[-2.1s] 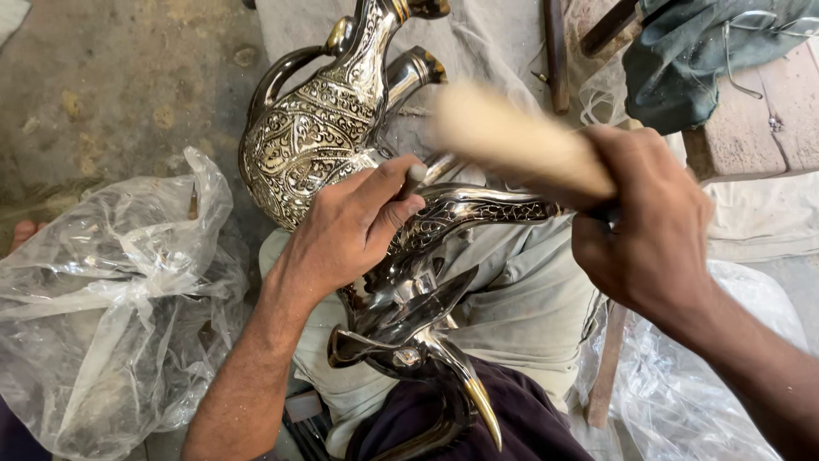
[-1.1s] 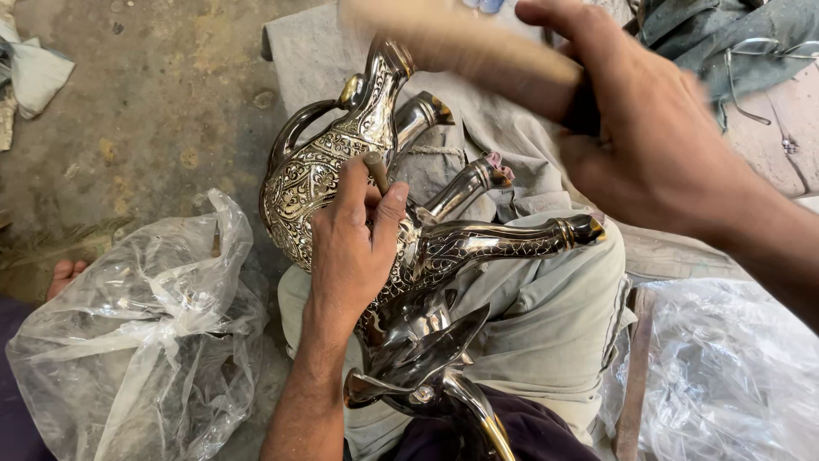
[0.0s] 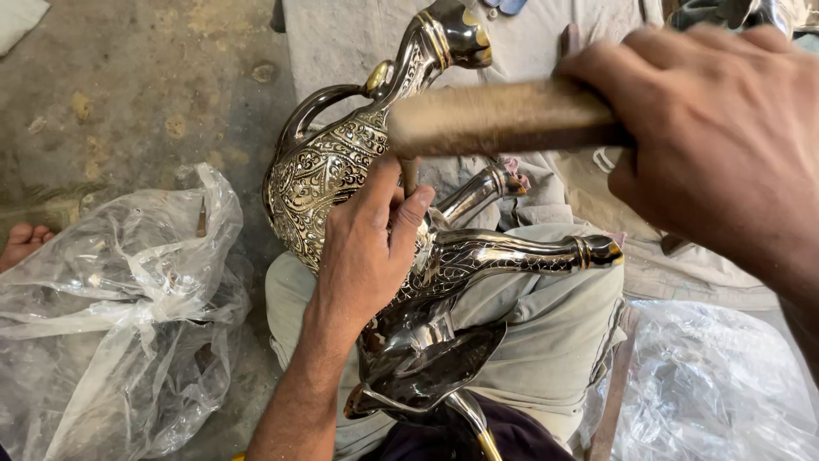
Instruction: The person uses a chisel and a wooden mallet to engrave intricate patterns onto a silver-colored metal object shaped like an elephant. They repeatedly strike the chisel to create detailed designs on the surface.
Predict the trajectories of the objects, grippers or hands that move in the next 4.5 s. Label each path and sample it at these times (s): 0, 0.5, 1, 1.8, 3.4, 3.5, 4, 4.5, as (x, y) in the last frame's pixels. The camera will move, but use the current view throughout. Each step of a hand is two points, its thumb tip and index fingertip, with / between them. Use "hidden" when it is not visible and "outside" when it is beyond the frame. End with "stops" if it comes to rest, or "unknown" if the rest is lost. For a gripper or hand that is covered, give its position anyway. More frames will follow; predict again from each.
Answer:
flat wooden mallet: (589, 113) (630, 51) (589, 81) (486, 22) (487, 21) (504, 66) (515, 40) (523, 65)
small engraving chisel: (409, 177) (401, 172) (360, 179) (365, 177) (371, 174) (374, 176) (372, 168) (379, 169)
left hand: (428, 189)/(415, 163) (423, 185)/(408, 166) (390, 177)/(363, 180) (392, 174)/(376, 185) (396, 175)/(381, 182) (396, 175)/(380, 182) (400, 176)/(384, 175) (404, 174)/(386, 175)
right hand: (627, 127)/(609, 28) (585, 97)/(585, 5) (623, 116)/(604, 24) (555, 37)/(530, 7) (583, 38)/outside (580, 56)/outside (564, 49)/(557, 37) (574, 66)/(558, 48)

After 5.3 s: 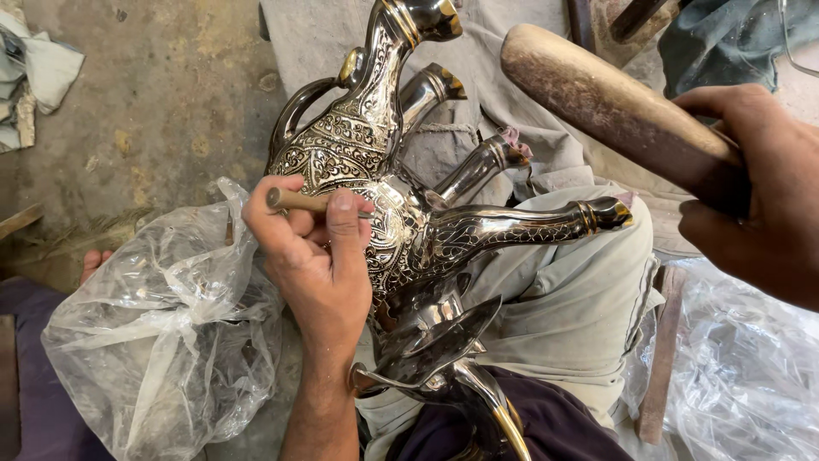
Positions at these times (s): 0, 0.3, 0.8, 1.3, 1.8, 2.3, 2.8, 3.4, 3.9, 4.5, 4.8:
flat wooden mallet: (665, 138) (647, 127) (481, 48) (568, 102) (535, 109) (531, 98) (567, 117) (527, 87) (558, 135) (584, 131) (546, 114)
small engraving chisel: (317, 204) (347, 173) (350, 170) (384, 210) (379, 204) (380, 206) (378, 205) (377, 204) (373, 208) (388, 210) (390, 211)
left hand: (344, 194)/(304, 176) (372, 174)/(341, 151) (375, 170)/(355, 159) (408, 206)/(383, 189) (403, 203)/(376, 190) (404, 206)/(381, 193) (405, 204)/(383, 192) (402, 206)/(383, 196) (396, 206)/(379, 199) (414, 210)/(387, 196) (415, 210)/(389, 193)
right hand: (682, 199)/(686, 98) (680, 155)/(652, 68) (538, 67)/(503, 16) (618, 102)/(573, 45) (588, 134)/(546, 67) (575, 139)/(543, 73) (564, 124)/(538, 54) (555, 128)/(547, 90) (594, 133)/(557, 87) (622, 130)/(620, 84) (593, 140)/(590, 105)

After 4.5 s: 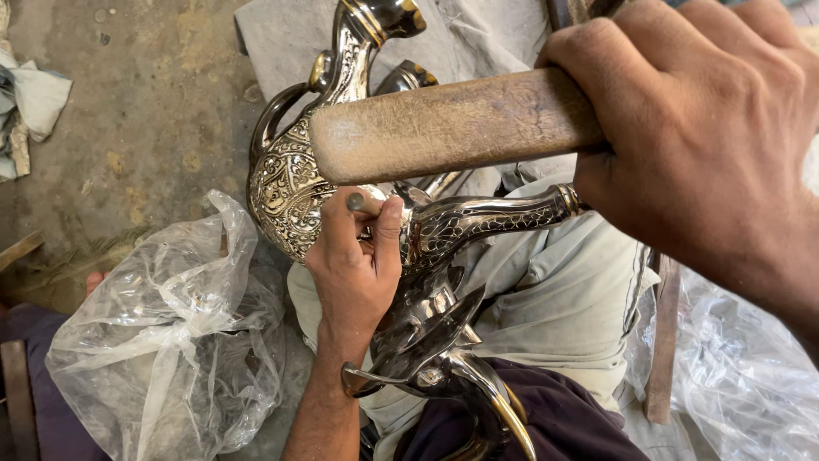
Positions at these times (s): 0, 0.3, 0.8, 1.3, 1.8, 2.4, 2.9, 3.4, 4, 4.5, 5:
flat wooden mallet: (550, 113) (513, 99) (552, 130) (549, 132) (542, 129) (533, 143) (697, 286) (647, 248) (594, 236) (588, 250) (582, 243)
small engraving chisel: (371, 206) (374, 207) (374, 208) (374, 211) (373, 206) (380, 204) (263, 301) (364, 258) (400, 261) stops
left hand: (397, 205)/(369, 192) (398, 204)/(371, 189) (400, 205)/(375, 193) (399, 204)/(376, 195) (396, 206)/(378, 198) (404, 212)/(386, 201) (283, 295)/(266, 284) (389, 272)/(371, 240) (416, 278)/(407, 249) stops
right hand: (590, 109)/(578, 63) (563, 122)/(555, 86) (556, 116)/(554, 88) (578, 115)/(557, 81) (560, 124)/(567, 95) (592, 154)/(597, 120) (653, 310)/(683, 308) (612, 328)/(617, 290) (578, 284)/(596, 235) (586, 264)/(592, 217) (590, 261)/(590, 219)

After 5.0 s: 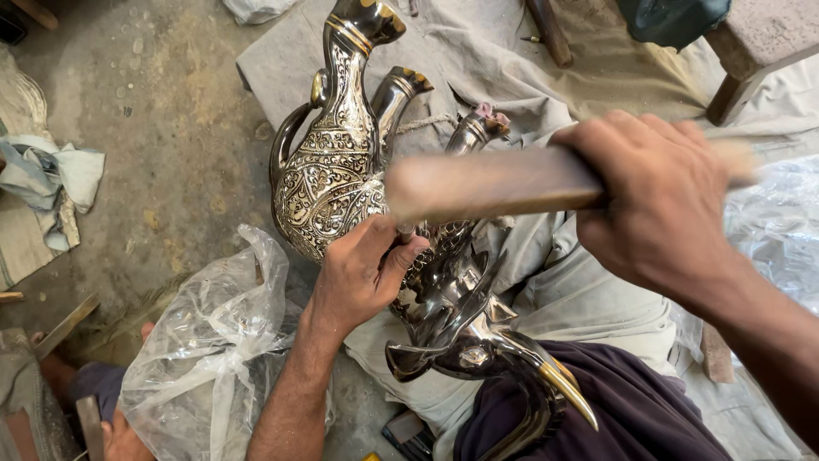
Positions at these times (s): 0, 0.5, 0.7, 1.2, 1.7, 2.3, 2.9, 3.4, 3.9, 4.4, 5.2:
flat wooden mallet: (569, 177) (588, 151) (579, 165) (597, 198) (551, 172) (524, 171) (582, 146) (476, 225) (456, 248) (444, 239) (384, 256)
small engraving chisel: (404, 230) (408, 231) (410, 233) (410, 233) (391, 255) (398, 251) (376, 272) hidden hidden hidden hidden
left hand: (424, 242)/(412, 215) (426, 244)/(416, 215) (426, 248)/(417, 219) (422, 248)/(411, 221) (410, 253)/(393, 242) (416, 257)/(405, 238) (402, 264)/(386, 258) (395, 278)/(395, 266) (418, 287)/(406, 260) (430, 284)/(427, 265) (413, 280)/(409, 268)
right hand: (581, 193)/(571, 152) (582, 204)/(575, 160) (587, 201)/(584, 167) (614, 199)/(600, 169) (580, 193)/(567, 152) (556, 173)/(538, 143) (572, 142)/(542, 122) (501, 209)/(447, 173) (456, 220)/(426, 202) (428, 237)/(403, 217) (413, 228)/(375, 220)

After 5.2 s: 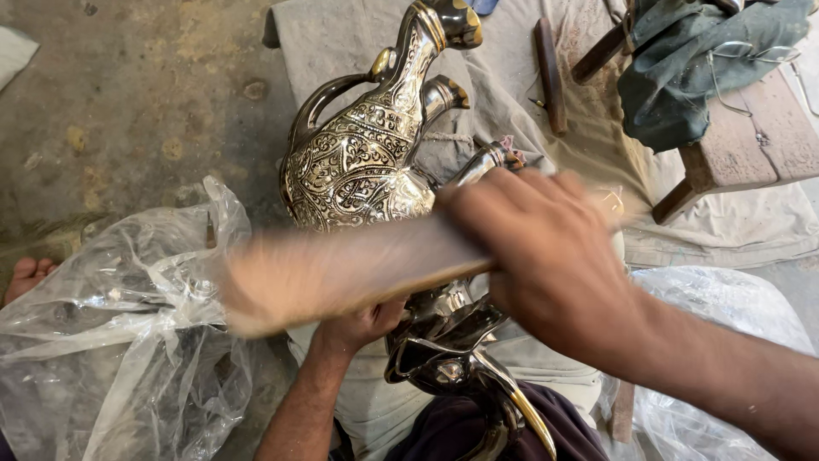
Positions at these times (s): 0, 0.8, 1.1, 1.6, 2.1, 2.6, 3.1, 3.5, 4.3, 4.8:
flat wooden mallet: (442, 250) (626, 217) (611, 301) (624, 293) (638, 274) (600, 260) (618, 268) (617, 292) (612, 289) (641, 271)
small engraving chisel: hidden (283, 299) (283, 314) (392, 236) (485, 239) (491, 242) (496, 244) (497, 248) (500, 250) (378, 226)
left hand: (410, 286)/(409, 272) (311, 295)/(289, 284) (308, 308)/(284, 297) (417, 252)/(403, 218) (466, 259)/(492, 223) (465, 265)/(486, 231) (472, 265)/(492, 231) (478, 266)/(499, 233) (478, 269)/(499, 238) (410, 242)/(396, 215)
right hand: (480, 230)/(447, 212) (609, 262)/(623, 225) (582, 311)/(596, 299) (585, 307)/(598, 300) (609, 301)/(637, 269) (599, 279)/(618, 238) (608, 297)/(628, 257) (613, 309)/(635, 268) (618, 312)/(633, 272) (622, 313)/(639, 282)

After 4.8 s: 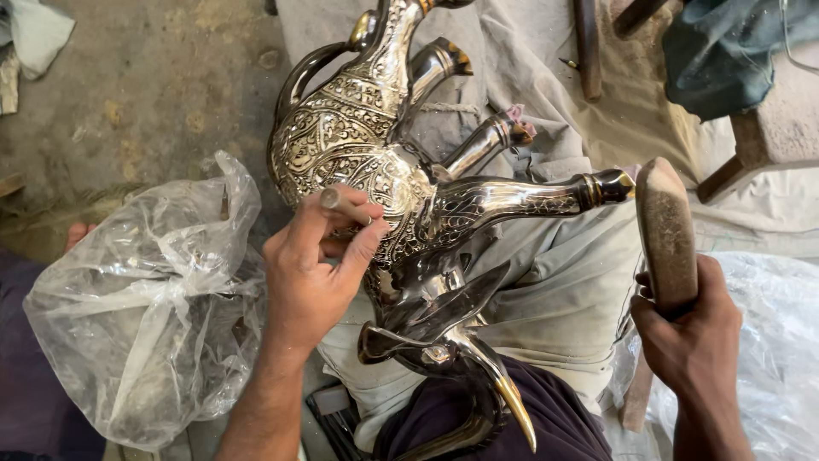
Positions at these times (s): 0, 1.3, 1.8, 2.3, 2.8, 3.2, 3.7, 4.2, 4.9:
flat wooden mallet: (668, 250) (561, 200) (575, 204) (572, 208) (545, 228) (597, 217) (567, 248) (651, 204) (624, 182)
small engraving chisel: (349, 210) hidden hidden hidden hidden (369, 254) (385, 238) (402, 220) (456, 207)
left hand: (384, 226)/(368, 199) (410, 244)/(402, 244) (412, 246)/(401, 252) (409, 244)/(400, 250) (411, 245)/(399, 237) (407, 244)/(389, 235) (416, 270)/(412, 256) (420, 238)/(407, 206) (459, 234)/(453, 192)
right hand: (642, 296)/(665, 262) (546, 170)/(519, 135) (575, 207)/(552, 168) (580, 180)/(548, 154) (595, 222)/(566, 176) (630, 221)/(603, 174) (530, 229)/(503, 166) (679, 220)/(655, 163) (637, 225)/(627, 175)

